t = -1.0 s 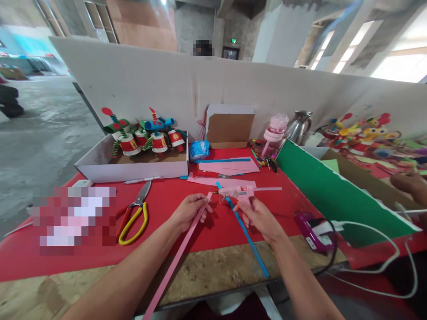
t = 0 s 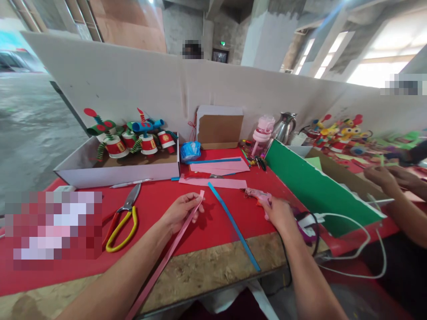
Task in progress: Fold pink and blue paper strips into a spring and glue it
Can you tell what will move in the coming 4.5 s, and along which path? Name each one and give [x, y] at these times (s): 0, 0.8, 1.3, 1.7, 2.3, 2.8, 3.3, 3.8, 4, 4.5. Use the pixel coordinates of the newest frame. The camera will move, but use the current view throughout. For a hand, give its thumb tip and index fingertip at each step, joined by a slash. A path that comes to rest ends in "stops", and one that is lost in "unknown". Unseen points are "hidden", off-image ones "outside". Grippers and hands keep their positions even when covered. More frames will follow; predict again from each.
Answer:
pink paper strip: [169, 252] [172, 249] [170, 245] [170, 242] [168, 244] [168, 247] stops
blue paper strip: [235, 226] [235, 226] [222, 231] [225, 232] [224, 233] [224, 234] stops
left hand: [204, 198]/[201, 201] [196, 189]/[193, 193] [191, 187]/[189, 190] [193, 188]/[190, 191] [196, 191]/[192, 195] [197, 194]/[195, 196] stops
right hand: [262, 201]/[266, 206] [246, 169]/[245, 172] [195, 198]/[198, 198] [200, 186]/[199, 191] [197, 190]/[199, 194] stops

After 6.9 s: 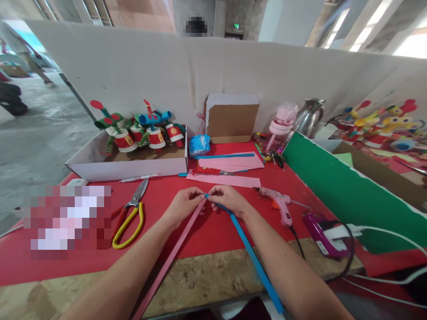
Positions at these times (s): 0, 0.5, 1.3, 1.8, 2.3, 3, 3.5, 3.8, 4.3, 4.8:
pink paper strip: [171, 255] [178, 243] [233, 163] [234, 177] [233, 176] [229, 176] [233, 178] [237, 174] [237, 177] [237, 171]
blue paper strip: [247, 245] [226, 184] [185, 152] [198, 165] [194, 169] [191, 171] [192, 168] [193, 168] [195, 167] [190, 169]
left hand: [210, 195]/[206, 199] [181, 175]/[178, 179] [186, 182]/[185, 180] [205, 189]/[202, 192] [203, 189]/[198, 193] [203, 191]/[197, 195] [203, 188]/[198, 194] [209, 193]/[203, 199] [209, 193]/[204, 200] [205, 189]/[198, 194]
right hand: [205, 198]/[209, 197] [230, 170]/[225, 175] [203, 192]/[200, 190] [202, 186]/[203, 192] [200, 191]/[203, 197] [201, 190]/[203, 194] [207, 186]/[210, 190] [208, 186]/[210, 189] [205, 192]/[206, 194] [203, 193]/[204, 195]

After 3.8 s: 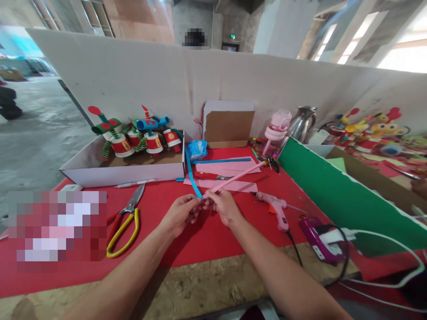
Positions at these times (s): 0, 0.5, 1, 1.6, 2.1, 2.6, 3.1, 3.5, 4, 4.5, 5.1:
pink paper strip: [234, 179] [233, 182] [233, 176] [236, 180] [229, 183] [233, 189] [259, 190] [151, 214] [150, 203] [149, 202] [162, 168]
blue paper strip: [190, 173] [192, 173] [187, 174] [186, 175] [191, 172] [196, 177] [196, 175] [196, 171] [199, 173] [201, 175] [203, 173]
right hand: [204, 191]/[207, 194] [202, 197]/[203, 199] [200, 198]/[201, 200] [201, 198]/[203, 198] [200, 196]/[202, 195] [201, 194]/[203, 197] [199, 196]/[203, 198] [199, 194]/[203, 198] [202, 190]/[203, 196] [199, 195]/[202, 199] [204, 193]/[203, 192]

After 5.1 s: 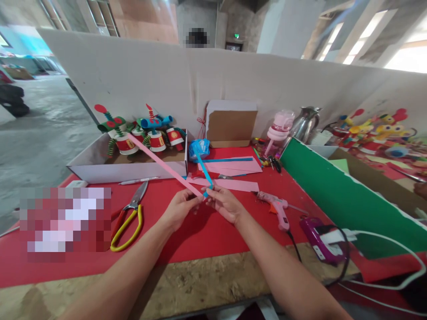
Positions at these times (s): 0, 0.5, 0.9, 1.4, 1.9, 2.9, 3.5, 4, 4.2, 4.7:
pink paper strip: [165, 166] [183, 168] [184, 166] [186, 164] [190, 165] [199, 164] [205, 165] [207, 172] [211, 170] [221, 178]
blue paper strip: [206, 172] [231, 179] [235, 180] [242, 174] [245, 180] [185, 252] [163, 192] [147, 182] [167, 174] [167, 176]
left hand: [207, 197]/[204, 200] [204, 197]/[200, 200] [205, 196]/[201, 199] [201, 193]/[195, 198] [203, 194]/[197, 198] [202, 189]/[200, 199] [194, 187]/[195, 192] [204, 194]/[199, 200] [206, 200]/[200, 204] [205, 199]/[199, 203]
right hand: [206, 192]/[205, 190] [216, 179]/[215, 183] [202, 194]/[204, 195] [215, 179]/[211, 191] [203, 192]/[204, 194] [204, 190]/[207, 193] [214, 182]/[217, 185] [201, 193]/[204, 197] [210, 186]/[207, 185] [218, 177]/[219, 184]

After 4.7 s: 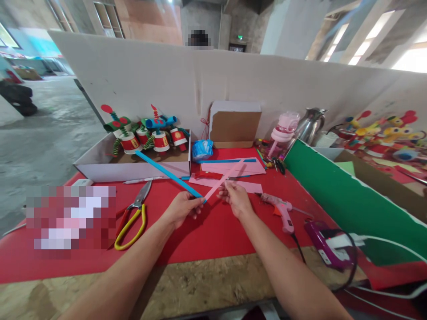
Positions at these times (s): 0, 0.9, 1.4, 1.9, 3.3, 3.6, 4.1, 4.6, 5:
pink paper strip: [225, 179] [227, 185] [233, 186] [252, 187] [144, 193] [147, 191] [178, 171] [185, 168] [177, 167]
blue paper strip: [171, 176] [180, 170] [195, 164] [199, 167] [216, 167] [217, 165] [226, 179] [232, 177] [229, 176]
left hand: [209, 199]/[202, 203] [208, 197]/[203, 203] [206, 194]/[201, 198] [207, 194]/[203, 199] [207, 195]/[203, 199] [208, 196]/[204, 200] [205, 191]/[201, 195] [207, 195]/[204, 198] [207, 195]/[204, 198]
right hand: [222, 178]/[222, 184] [202, 200]/[204, 202] [205, 197]/[204, 197] [207, 195]/[207, 196] [204, 194]/[208, 197] [204, 195]/[208, 198] [205, 193]/[208, 196] [203, 195]/[205, 197] [202, 197]/[204, 199]

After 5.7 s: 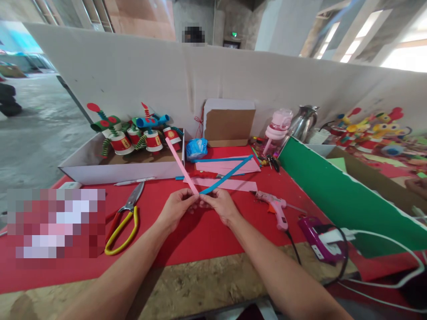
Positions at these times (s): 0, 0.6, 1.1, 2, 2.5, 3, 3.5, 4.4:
pink paper strip: [181, 165] [182, 166] [182, 165] [183, 166] [181, 163] [185, 166] [188, 167] [208, 174]
blue paper strip: [227, 176] [235, 176] [241, 178] [231, 185] [254, 206] [138, 227] [139, 198] [152, 178]

